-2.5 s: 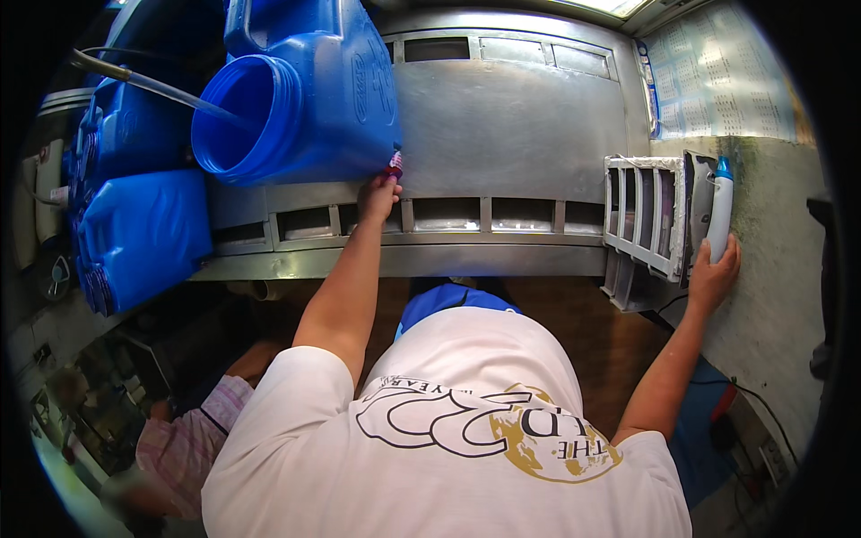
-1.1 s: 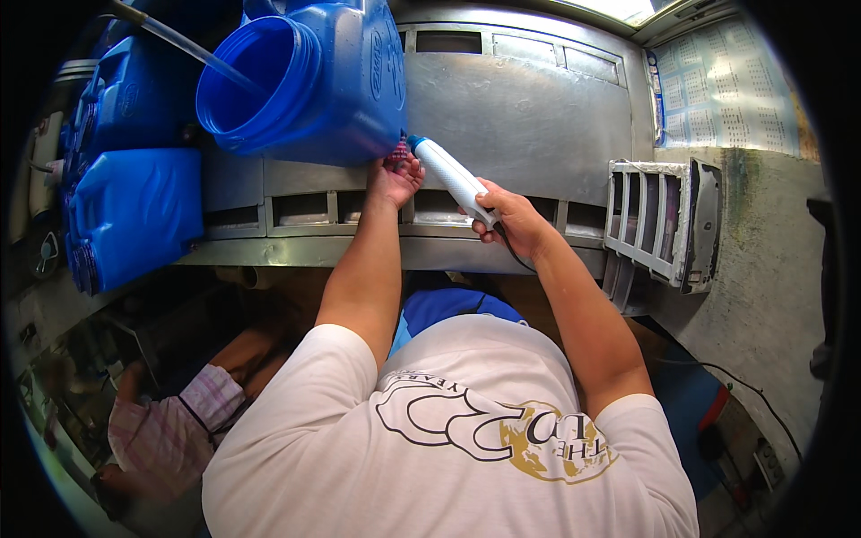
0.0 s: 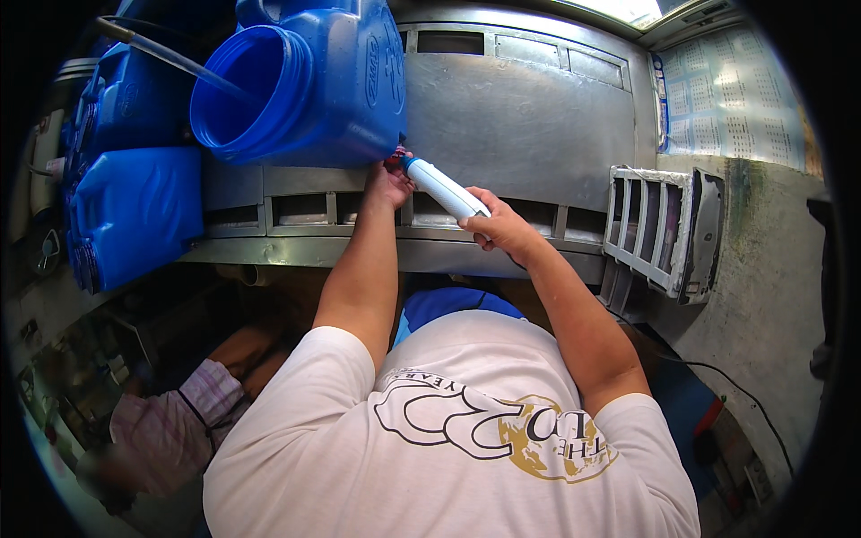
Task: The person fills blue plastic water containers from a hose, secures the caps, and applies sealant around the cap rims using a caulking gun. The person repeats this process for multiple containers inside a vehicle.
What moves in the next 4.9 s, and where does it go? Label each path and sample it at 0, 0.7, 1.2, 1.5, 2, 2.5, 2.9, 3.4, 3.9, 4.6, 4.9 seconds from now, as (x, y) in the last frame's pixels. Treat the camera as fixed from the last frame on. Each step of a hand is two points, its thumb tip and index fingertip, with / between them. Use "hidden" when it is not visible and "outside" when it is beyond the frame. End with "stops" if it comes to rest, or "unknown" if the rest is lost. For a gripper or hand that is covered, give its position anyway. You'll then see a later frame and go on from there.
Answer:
white and blue heat gun: (448, 192) (452, 169) (452, 194) (434, 202) (410, 201) (408, 185) (400, 195) (420, 187) (460, 161) (462, 172) (463, 169)
left hand: (380, 145)/(397, 151) (379, 148)/(393, 157) (363, 202)/(368, 210) (347, 240)/(349, 242) (309, 273)/(311, 274) (302, 311)/(301, 315) (295, 288)/(295, 291) (311, 291)/(309, 295) (305, 234)/(275, 209) (293, 122)/(191, 104) (294, 129)/(194, 110)
right hand: (462, 224)/(461, 194) (472, 197)/(466, 169) (469, 209)/(464, 195) (445, 235)/(450, 208) (403, 238)/(432, 209) (390, 216)/(423, 195) (386, 230)/(420, 202) (420, 221)/(441, 188) (476, 181)/(479, 162) (489, 175)/(476, 169) (488, 169)/(476, 170)

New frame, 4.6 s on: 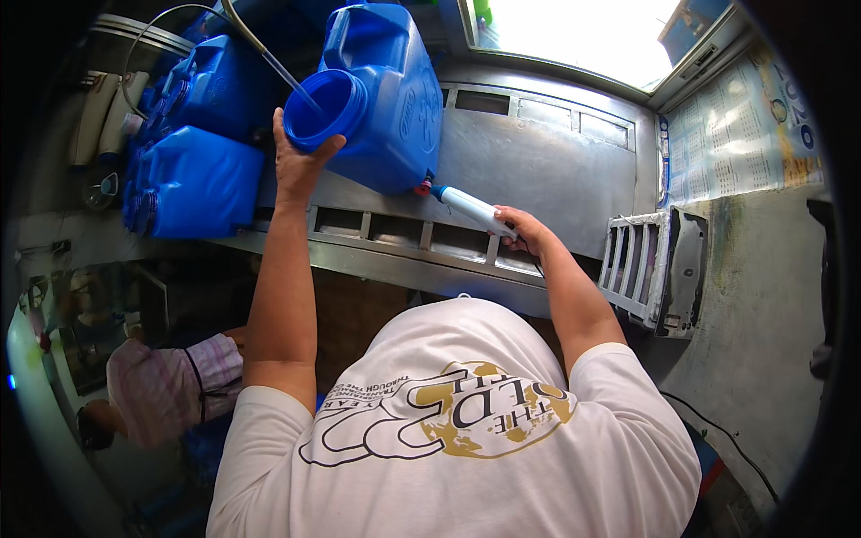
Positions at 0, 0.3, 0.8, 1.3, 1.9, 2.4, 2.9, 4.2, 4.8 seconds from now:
white and blue heat gun: (475, 211) (478, 209) (467, 210) (647, 222) (688, 241) (687, 241) (693, 260) (692, 273) (692, 273)
left hand: (349, 138)/(280, 109) (348, 144)/(281, 115) (357, 144)/(284, 113) (358, 142)/(292, 107) (359, 142)/(297, 105) (361, 141)/(306, 100) (370, 135)/(303, 98) (374, 134)/(309, 92) (371, 135)/(309, 92)
right hand: (496, 214)/(488, 210) (497, 211)/(489, 213) (485, 215)/(481, 207) (646, 260)/(648, 219) (677, 260)/(687, 252) (675, 262)/(695, 258) (679, 273)/(701, 270) (662, 251)/(668, 261) (636, 238)/(645, 244)

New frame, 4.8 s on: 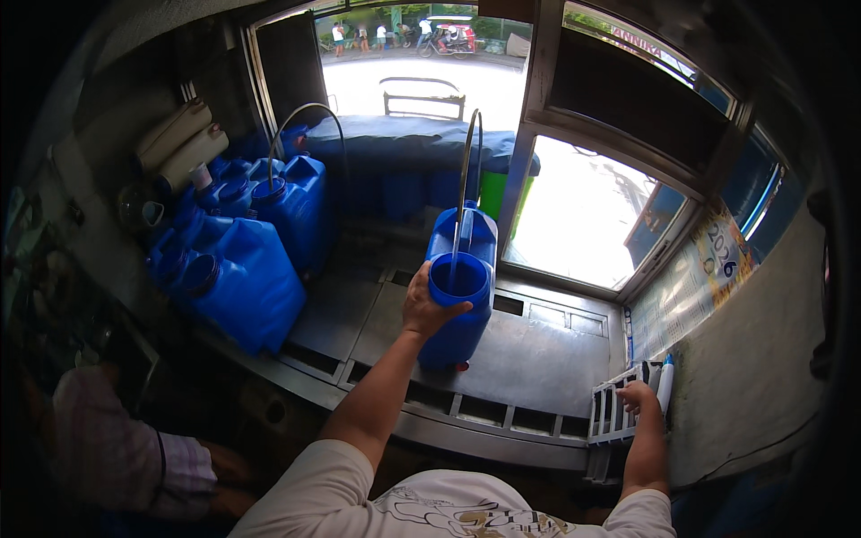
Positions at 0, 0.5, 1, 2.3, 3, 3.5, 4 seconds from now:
right hand: (617, 394)/(623, 397) (614, 180)/(608, 171) (482, 256)/(480, 258) (478, 257)/(476, 261) (466, 261)/(478, 262) (461, 261)/(467, 260) (463, 261)/(465, 261)

